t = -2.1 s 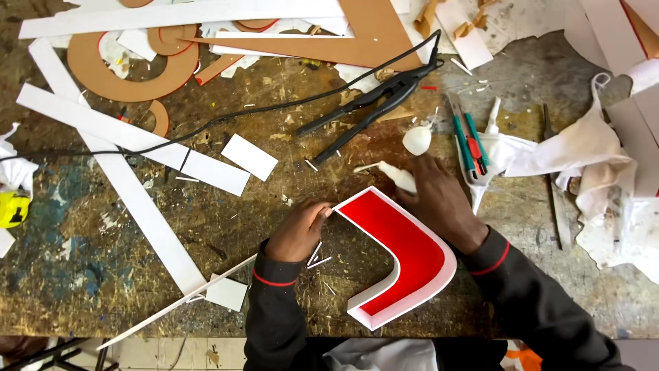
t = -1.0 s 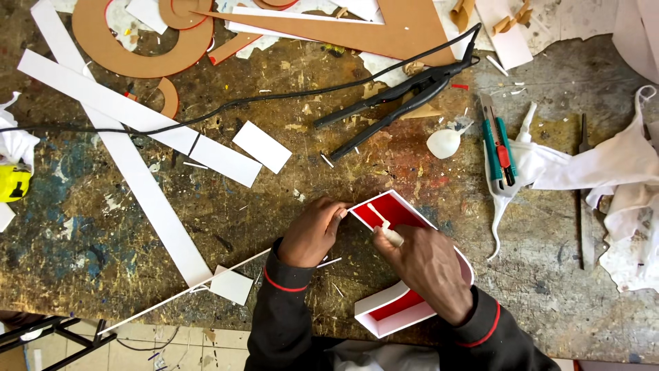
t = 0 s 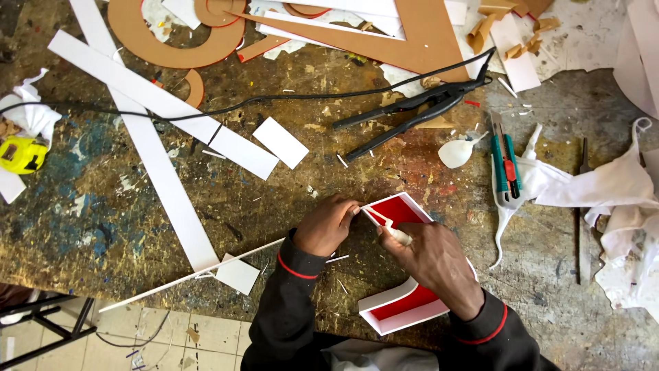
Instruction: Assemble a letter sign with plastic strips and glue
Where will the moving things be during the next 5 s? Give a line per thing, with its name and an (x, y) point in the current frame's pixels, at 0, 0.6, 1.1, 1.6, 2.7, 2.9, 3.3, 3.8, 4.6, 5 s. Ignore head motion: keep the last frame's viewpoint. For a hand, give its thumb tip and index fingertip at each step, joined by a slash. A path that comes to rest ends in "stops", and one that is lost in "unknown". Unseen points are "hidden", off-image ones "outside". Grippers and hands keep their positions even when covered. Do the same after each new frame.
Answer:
red and white J-shaped letter: (420, 247) (415, 247) (423, 259) (431, 253) (435, 258) (432, 258) (412, 253) (404, 252) (415, 255) (420, 263)
long white plastic strip: (232, 260) (229, 260) (230, 262) (246, 252) (258, 251) (249, 255) (226, 261) stops
white glue bottle with bent nozzle: (402, 238) (403, 233) (447, 188) stops
left hand: (357, 207)/(358, 208) (352, 211)/(356, 212) (354, 209)/(358, 210) (355, 210)/(364, 204) (355, 204)/(365, 209) (356, 195)/(363, 208) (343, 206)/(361, 210) (337, 209)/(354, 212) (388, 233)/(352, 214) (388, 232)/(356, 213)
right hand: (387, 230)/(407, 259) (399, 235)/(375, 231) (427, 220)/(450, 195) (401, 259)/(406, 265) (410, 264)/(406, 267) (400, 258)/(404, 261) (393, 254)/(401, 261) (394, 252)/(402, 259) (391, 253)/(398, 259) (424, 207)/(442, 197)

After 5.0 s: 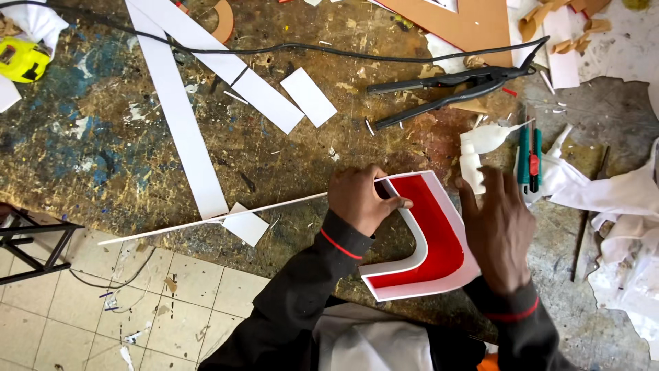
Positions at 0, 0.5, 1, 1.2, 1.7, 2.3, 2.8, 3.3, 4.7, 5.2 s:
red and white J-shaped letter: (440, 239) (432, 239) (427, 247) (428, 246) (429, 244) (430, 245) (429, 244) (442, 247) (471, 244) (466, 227)
long white plastic strip: (245, 212) (236, 217) (238, 219) (239, 217) (241, 216) (244, 216) (245, 214) (257, 215) (277, 221) (275, 178)
white glue bottle with bent nozzle: (472, 170) (462, 185) (427, 210) (421, 219) (410, 208) (413, 209) (414, 210) (444, 211) (482, 199) (482, 199)
left hand: (412, 204)/(380, 182) (409, 205)/(382, 184) (418, 208)/(381, 186) (408, 201)/(381, 186) (397, 197)/(382, 182) (395, 201)/(382, 182) (401, 201)/(382, 181) (412, 201)/(387, 178) (445, 191)/(402, 182) (419, 146)/(406, 157)
right hand: (456, 185)/(474, 178) (464, 212)/(473, 193) (419, 225)/(425, 220) (392, 221)/(428, 248) (391, 208)/(412, 233) (395, 205)/(409, 222) (402, 202)/(413, 228) (435, 202)/(443, 223) (424, 222)/(426, 233) (432, 204)/(434, 217)

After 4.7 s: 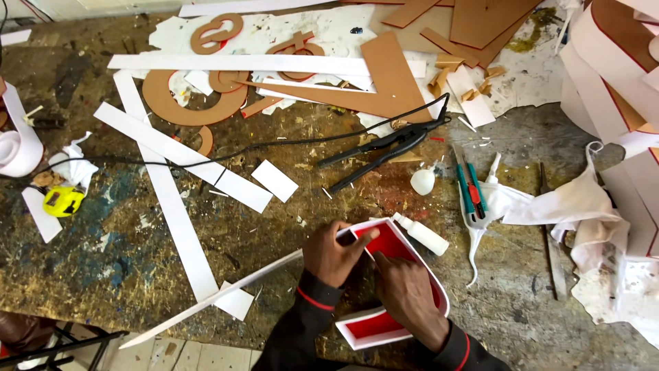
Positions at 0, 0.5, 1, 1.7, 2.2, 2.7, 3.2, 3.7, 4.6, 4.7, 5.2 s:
red and white J-shaped letter: (409, 276) (406, 262) (402, 258) (403, 259) (407, 260) (409, 262) (410, 267) (420, 275) (343, 305) (345, 306) (341, 324)
long white plastic strip: (235, 286) (239, 251) (234, 252) (237, 252) (234, 254) (232, 256) (237, 256) (242, 257) (268, 182) (269, 186) (267, 193)
teal utility knife: (471, 190) (471, 190) (471, 190) (471, 190) (471, 190) (471, 190) (471, 190) (471, 190) (496, 204) (483, 216) (384, 265)
left hand: (371, 234)/(349, 234) (357, 200)/(353, 211) (355, 205)/(354, 208) (353, 205)/(353, 203) (351, 209)/(354, 206) (352, 210)/(352, 204) (337, 204)/(346, 203) (359, 248)/(357, 254) (315, 304)/(326, 287) (317, 305)/(328, 286) (316, 327)/(332, 301)
right hand: (376, 265)/(381, 275) (381, 247)/(385, 259) (379, 245)/(383, 256) (382, 243)/(383, 256) (385, 245)/(384, 257) (375, 249)/(383, 250) (387, 258)/(395, 244) (464, 198)/(484, 194) (479, 219)/(497, 208) (466, 230)/(477, 223) (373, 278)/(383, 262)

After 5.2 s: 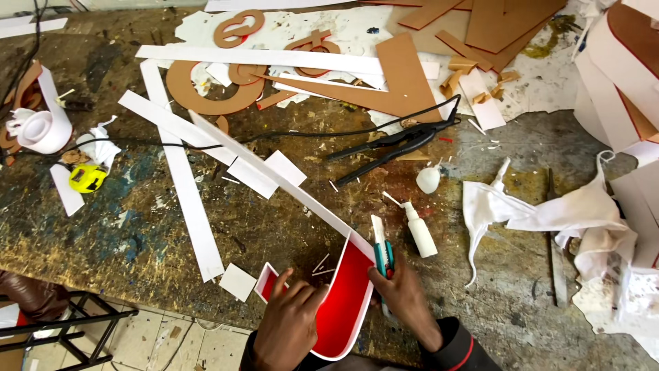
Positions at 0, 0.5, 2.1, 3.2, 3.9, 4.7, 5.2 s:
red and white J-shaped letter: (335, 307) (330, 303) (301, 231) (328, 224) stops
long white plastic strip: (273, 177) (309, 112) (406, 123) (407, 114) stops
teal utility knife: (383, 258) (407, 263) (348, 239) (348, 240) (349, 241) (352, 242) (357, 246)
left hand: (311, 310)/(328, 286) (280, 289)/(281, 273) (284, 257)/(291, 239) (278, 272)/(288, 252) stops
right hand: (369, 267)/(382, 254) (388, 264)/(397, 241) (350, 249)/(337, 221) (343, 245)/(329, 225) (345, 244)/(330, 222) (352, 250)/(335, 225) (360, 257)/(345, 231)

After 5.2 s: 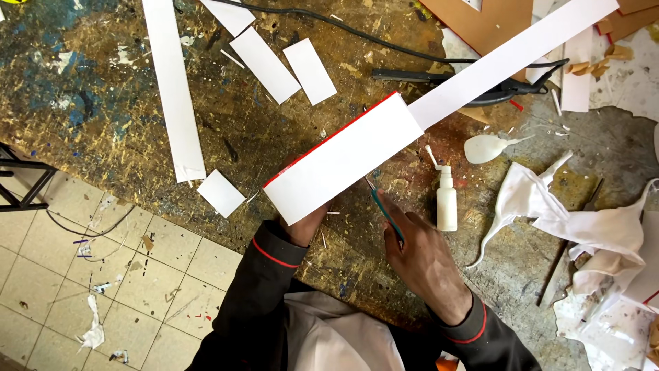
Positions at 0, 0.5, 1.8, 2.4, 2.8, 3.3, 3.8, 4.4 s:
red and white J-shaped letter: (343, 158) (336, 158) (339, 166) (341, 161) (336, 162) (337, 165) (328, 162) (326, 167)
long white plastic strip: (507, 60) (504, 64) (493, 70) (499, 70) (500, 70) (498, 83) (494, 87) (500, 78)
left hand: (269, 197)/(283, 180) (277, 188)/(292, 172) (284, 189)/(296, 175) (284, 184)/(297, 170) (284, 172)/(297, 158) (296, 167)/(312, 151) (293, 173)/(309, 157) (289, 172)/(308, 158)
right hand: (388, 228)/(378, 191) (384, 210)/(376, 175) (379, 203)/(369, 175) (391, 219)/(382, 183) (380, 206)/(370, 175) (395, 234)/(383, 199) (382, 215)/(375, 183) (382, 212)/(372, 180)

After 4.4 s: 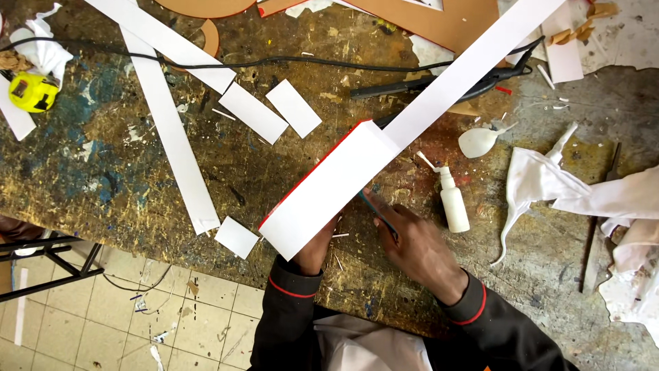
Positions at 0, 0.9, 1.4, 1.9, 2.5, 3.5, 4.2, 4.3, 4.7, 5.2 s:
red and white J-shaped letter: (327, 189) (339, 189) (336, 183) (327, 194) (333, 198) (273, 161) (316, 176) (329, 177) (328, 169) (312, 182)
long white plastic strip: (468, 70) (468, 78) (498, 80) (508, 102) (510, 90) (495, 129) stops
teal utility knife: (379, 215) (386, 225) (383, 239) (384, 232) (378, 234) (419, 228) (412, 214) stops
left hand: (293, 201)/(309, 184) (286, 219)/(308, 200) (282, 210)/(307, 188) (336, 215)/(317, 195) (325, 198)/(309, 182) (300, 203)/(283, 188) (313, 215)/(325, 203) (322, 214)/(333, 203) (332, 227)/(332, 200) (321, 220)/(329, 198)
right hand: (381, 224)/(365, 196) (387, 240)/(372, 214) (388, 263)/(382, 225) (382, 248)/(381, 209) (373, 241)/(370, 205) (412, 250)/(427, 208) (399, 255)/(403, 236) (393, 262)/(396, 245) (476, 245)/(477, 252) (565, 273)/(578, 277)

